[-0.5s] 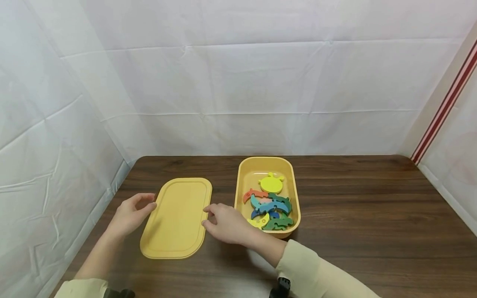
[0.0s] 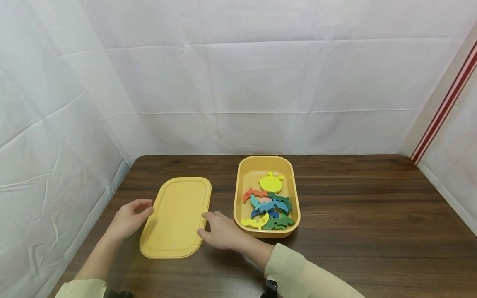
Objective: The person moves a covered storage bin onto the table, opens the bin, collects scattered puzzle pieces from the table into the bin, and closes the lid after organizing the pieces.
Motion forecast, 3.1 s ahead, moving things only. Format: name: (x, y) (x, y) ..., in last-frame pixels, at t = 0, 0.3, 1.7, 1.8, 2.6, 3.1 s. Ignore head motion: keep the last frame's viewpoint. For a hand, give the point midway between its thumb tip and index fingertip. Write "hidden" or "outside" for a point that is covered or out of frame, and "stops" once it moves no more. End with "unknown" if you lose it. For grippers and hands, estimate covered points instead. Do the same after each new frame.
yellow plastic lid: (176, 216) (176, 216) (175, 214) (174, 213) (171, 208) (172, 202)
right hand: (199, 219) (200, 211) (197, 210) (197, 210) (199, 206) (203, 196)

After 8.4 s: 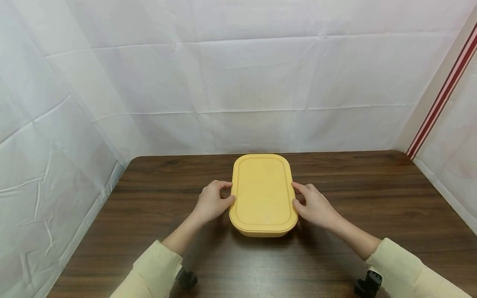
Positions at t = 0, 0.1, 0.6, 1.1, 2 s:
left hand: (230, 188) (230, 190) (233, 199) (233, 199) (235, 177)
right hand: (286, 189) (286, 190) (282, 200) (282, 201) (277, 175)

